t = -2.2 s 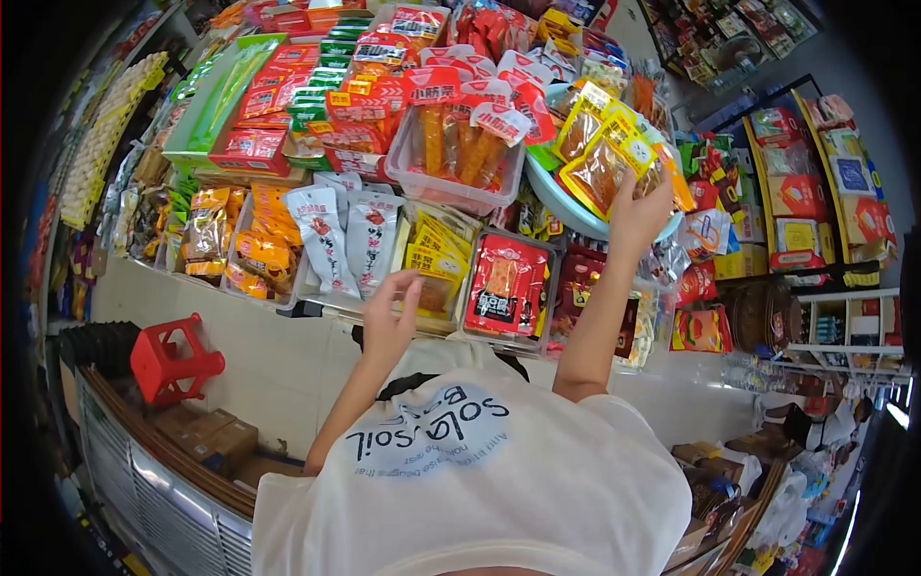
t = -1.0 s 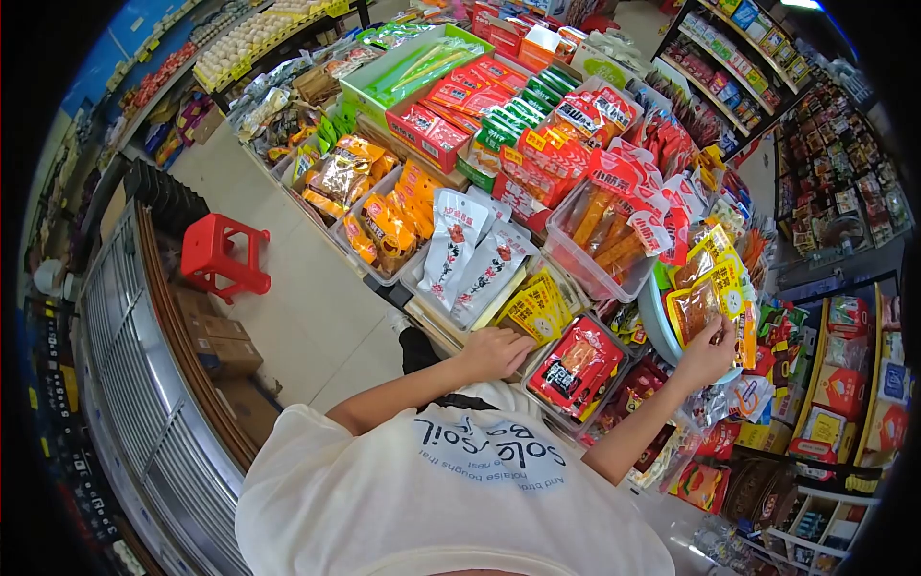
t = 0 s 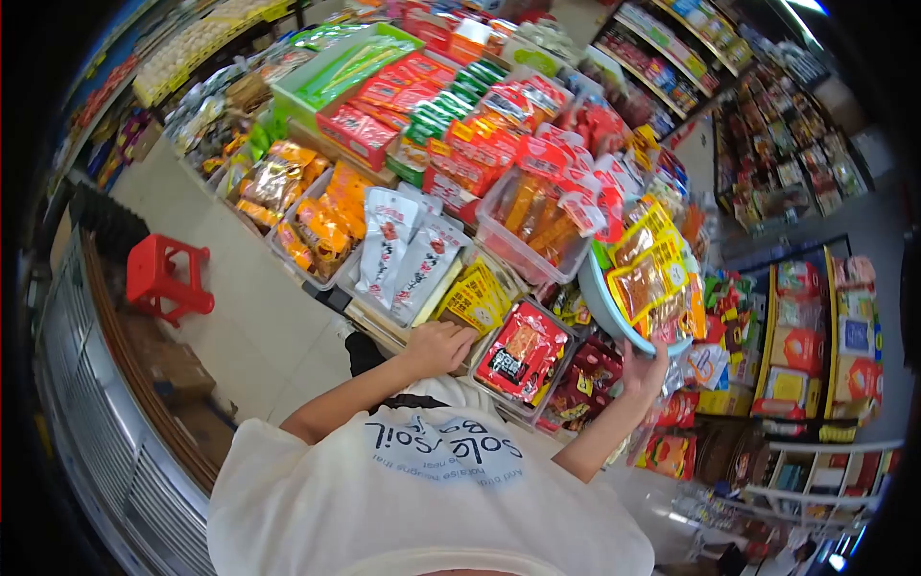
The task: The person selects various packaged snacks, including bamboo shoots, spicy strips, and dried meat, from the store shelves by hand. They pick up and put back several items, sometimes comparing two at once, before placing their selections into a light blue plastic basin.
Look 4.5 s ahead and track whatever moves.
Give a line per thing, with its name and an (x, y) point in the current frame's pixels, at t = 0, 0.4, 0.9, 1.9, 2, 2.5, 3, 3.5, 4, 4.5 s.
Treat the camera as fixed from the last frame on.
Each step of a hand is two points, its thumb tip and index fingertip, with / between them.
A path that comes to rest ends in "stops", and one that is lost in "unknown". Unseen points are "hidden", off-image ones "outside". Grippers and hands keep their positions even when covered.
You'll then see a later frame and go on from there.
light blue plastic basin: (639, 285) (656, 297) (638, 380) (355, 343) (329, 330) (239, 277) (216, 208) (207, 144) (228, 84) (245, 87)
yellow spicy strip packet: (648, 279) (649, 303) (637, 406) (380, 398) (355, 384) (256, 304) (216, 230) (194, 162) (217, 88) (229, 86)
yellow spicy strip packet: (640, 238) (652, 257) (644, 354) (316, 349) (292, 336) (205, 289) (173, 225) (160, 152) (194, 80) (209, 75)
orange fried dough twist packet: (689, 307) (692, 336) (680, 436) (434, 404) (402, 383) (283, 265) (252, 181) (236, 119) (253, 62) (265, 70)
orange fried dough twist packet: hidden (640, 235) (643, 303) (322, 272) (294, 265) (202, 249) (174, 198) (172, 131) (206, 67) (226, 65)
bunch of green bamboo shoot packets: hidden hidden hidden hidden hidden (274, 191) (236, 142) (224, 94) (261, 37) (271, 45)
left hand: (469, 342)/(470, 336) (471, 341)/(475, 335) (478, 347)/(485, 334) (260, 337)/(307, 300) (242, 335)/(281, 300) (182, 321)/(207, 315) (167, 269)/(179, 265) (150, 195)/(167, 187) (177, 108)/(189, 107) (195, 102)/(204, 96)
right hand: (656, 336)/(654, 330) (656, 366)/(658, 358) (629, 472)/(643, 455) (413, 467)/(450, 429) (393, 450)/(422, 414) (303, 340)/(322, 318) (249, 240)/(270, 216) (228, 163)/(246, 145) (233, 96)/(257, 85) (252, 94)/(266, 93)

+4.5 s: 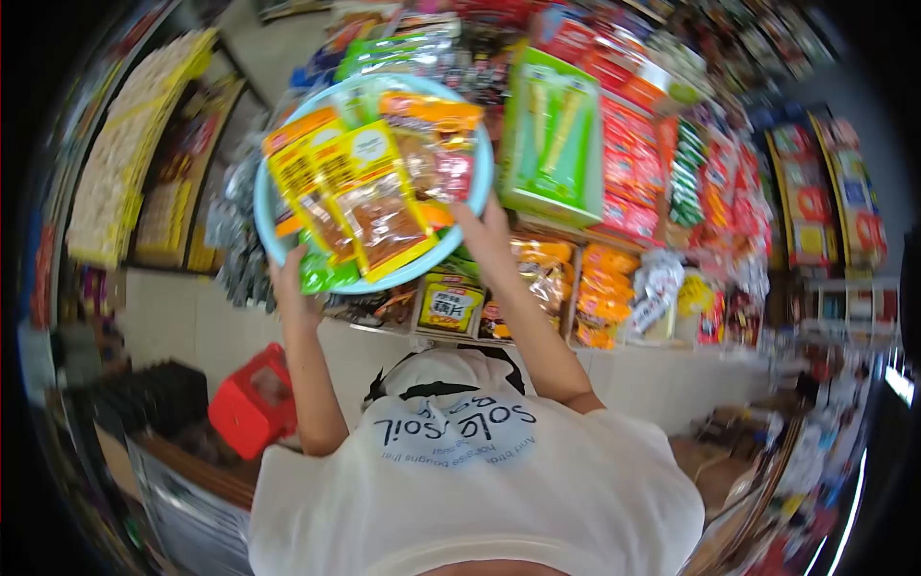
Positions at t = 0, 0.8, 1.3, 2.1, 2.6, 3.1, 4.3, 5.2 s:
left hand: (303, 246)/(292, 226) (271, 282)/(266, 263) (443, 342)/(447, 345) (469, 321)/(466, 319) stops
right hand: (455, 203)/(460, 190) (529, 291)/(528, 280) (515, 285)/(515, 276) (513, 284)/(514, 275) (512, 283)/(512, 275) (507, 283)/(508, 274) (359, 222)/(395, 148) (407, 158)/(463, 113)

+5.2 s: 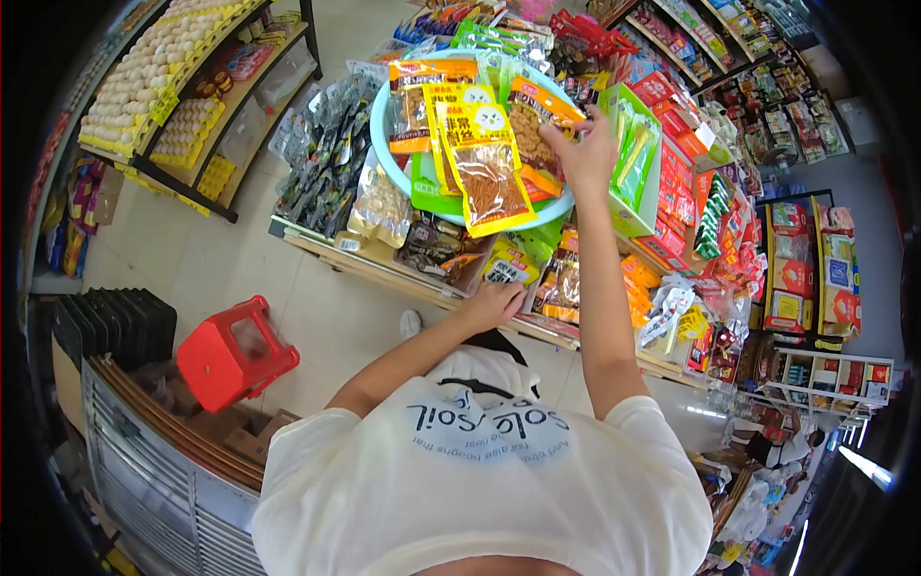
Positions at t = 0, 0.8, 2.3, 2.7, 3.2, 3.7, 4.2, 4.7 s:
yellow spicy strip packet: (486, 167) (486, 167) (486, 167) (489, 165) (512, 135) (608, 286) (643, 312) (696, 341)
yellow spicy strip packet: (443, 137) (443, 137) (443, 137) (453, 120) (475, 114) (590, 274) (607, 290) (615, 295)
orange fried dough twist packet: (541, 135) (639, 140) (628, 294) stops
left hand: (521, 297)/(518, 293) (526, 295)/(521, 295) (534, 289)/(529, 293) (522, 167)/(496, 156) (551, 166)/(519, 134) (637, 300)/(631, 276) (638, 293)/(634, 286) (642, 295)/(636, 286)
right hand: (539, 132)/(585, 115) (679, 152)/(683, 147) (607, 307)/(628, 280) (617, 292)/(638, 272) (618, 294)/(639, 275) (632, 321)/(648, 289) (669, 326)/(668, 320) (706, 345)/(711, 343)

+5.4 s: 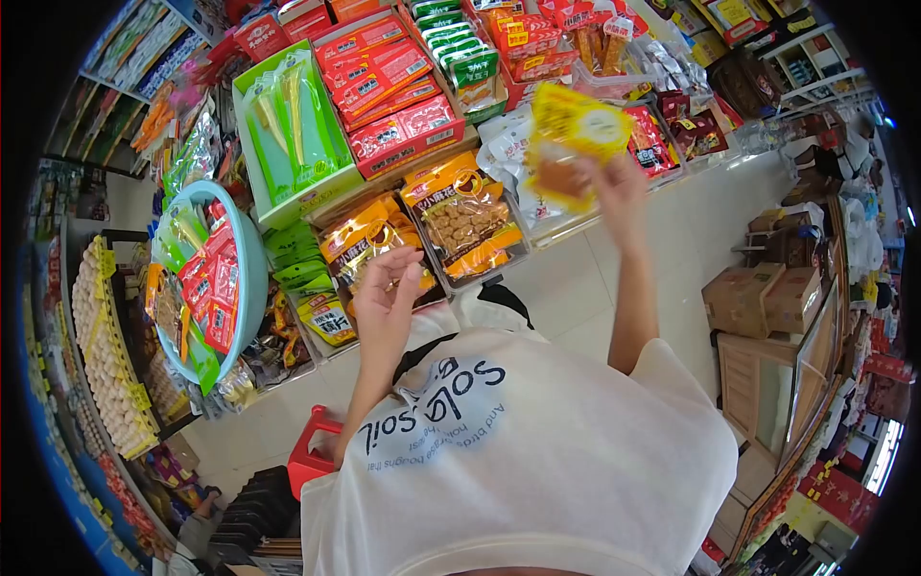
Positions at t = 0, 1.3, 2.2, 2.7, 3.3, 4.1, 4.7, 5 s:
orange fried dough twist packet: (167, 305) (164, 303) (131, 325) (431, 224) (355, 298) stops
small red snack packet: (220, 305) (220, 305) (220, 305) (220, 305) (220, 305) (209, 266) (405, 244) (440, 239)
small red snack packet: hidden hidden hidden hidden hidden hidden (395, 309) (412, 284)
small red snack packet: hidden hidden hidden hidden hidden hidden (372, 334) (381, 290)
left hand: (416, 267)/(411, 251) (175, 297)/(153, 322) (141, 321)/(111, 343) (429, 239)/(391, 216) (224, 282)/(212, 273) (215, 288)/(194, 272) (410, 299)/(403, 268) (406, 306)/(396, 272)
right hand: (581, 165)/(581, 160) (576, 147)/(583, 129) (524, 178)/(516, 165) (504, 175)/(497, 162) (428, 250)/(416, 212) (426, 250)/(414, 213) (388, 264)/(379, 207) (419, 245)/(424, 214)

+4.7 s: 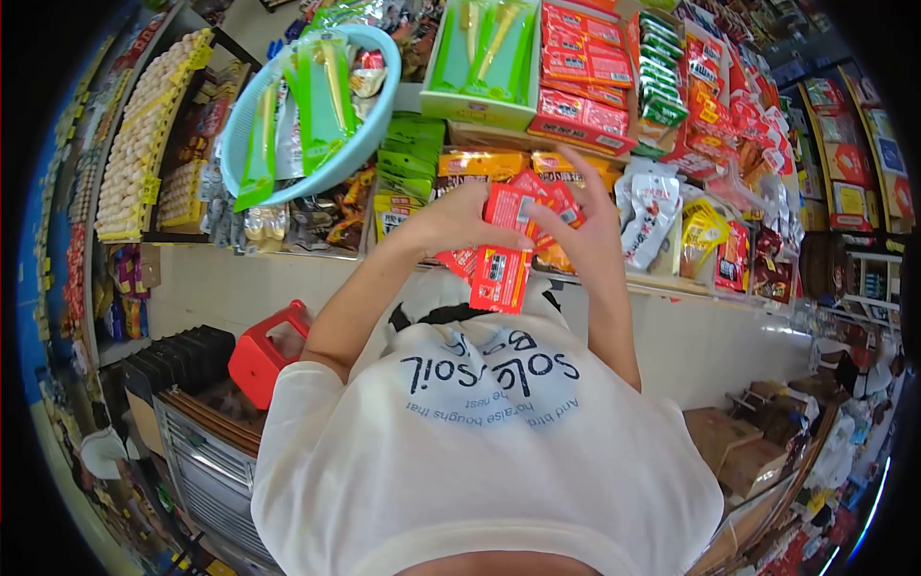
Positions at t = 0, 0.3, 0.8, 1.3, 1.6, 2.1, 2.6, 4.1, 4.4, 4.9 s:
small red snack packet: (547, 202) (577, 218) (618, 186) (635, 97) (579, 85) (579, 85) (579, 85) hidden hidden hidden
small red snack packet: (504, 248) (529, 237) (484, 212) (457, 215) (447, 223) (499, 219) (517, 201) (578, 97) (578, 97) hidden
small red snack packet: (463, 256) (495, 225) (452, 203) (427, 208) (416, 217) (469, 196) (487, 174) (486, 176) (528, 160) (593, 88)
left hand: (526, 248)/(527, 220) (515, 252)/(513, 220) (473, 212)/(468, 191) (442, 214)/(437, 198) (434, 223)/(429, 209) (459, 213)/(463, 206) (444, 195)/(454, 184) (444, 201)/(448, 194) (453, 208)/(462, 197) (454, 214)/(464, 203)
right hand: (539, 205)/(556, 157) (558, 210)/(575, 190) (645, 167)/(642, 159) (676, 95)/(679, 85) (630, 106)/(645, 92) (521, 181)/(530, 162) (546, 155)/(552, 139) (582, 137)/(586, 119) (564, 148)/(571, 121) (620, 98)/(637, 85)

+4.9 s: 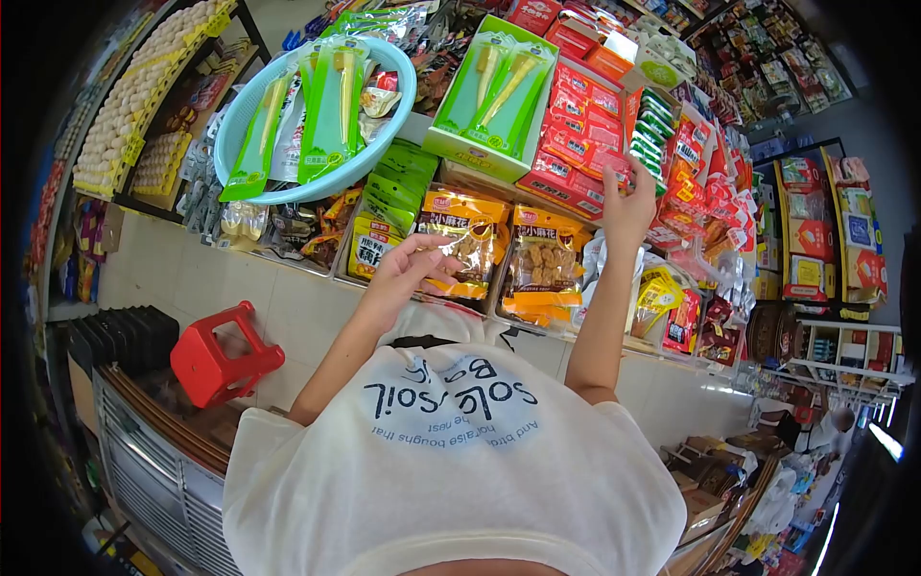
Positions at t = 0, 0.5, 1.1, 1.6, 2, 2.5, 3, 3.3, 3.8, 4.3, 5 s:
bunch of green bamboo shoot packets: (332, 109) (332, 109) (332, 109) (336, 91) (344, 81) (442, 177) (491, 245) (489, 246) (494, 238) (488, 234) (489, 230)
left hand: (438, 252)/(448, 243) (441, 259)/(451, 251) (356, 139)/(343, 131) (359, 115)/(307, 79) (353, 113)/(324, 108) (458, 206)/(443, 169) (499, 289)/(486, 249) (493, 278)/(482, 245) (490, 273)/(480, 237) (483, 268)/(475, 238) (469, 256)/(468, 233)
right hand: (610, 169)/(627, 160) (579, 180)/(591, 166) (459, 287)/(464, 249) (464, 291)/(465, 255) (464, 292)/(466, 256) (508, 279)/(519, 233) (503, 272)/(512, 245) (510, 264)/(515, 239) (512, 264)/(519, 237) (507, 263)/(517, 237) (524, 254)/(528, 235)

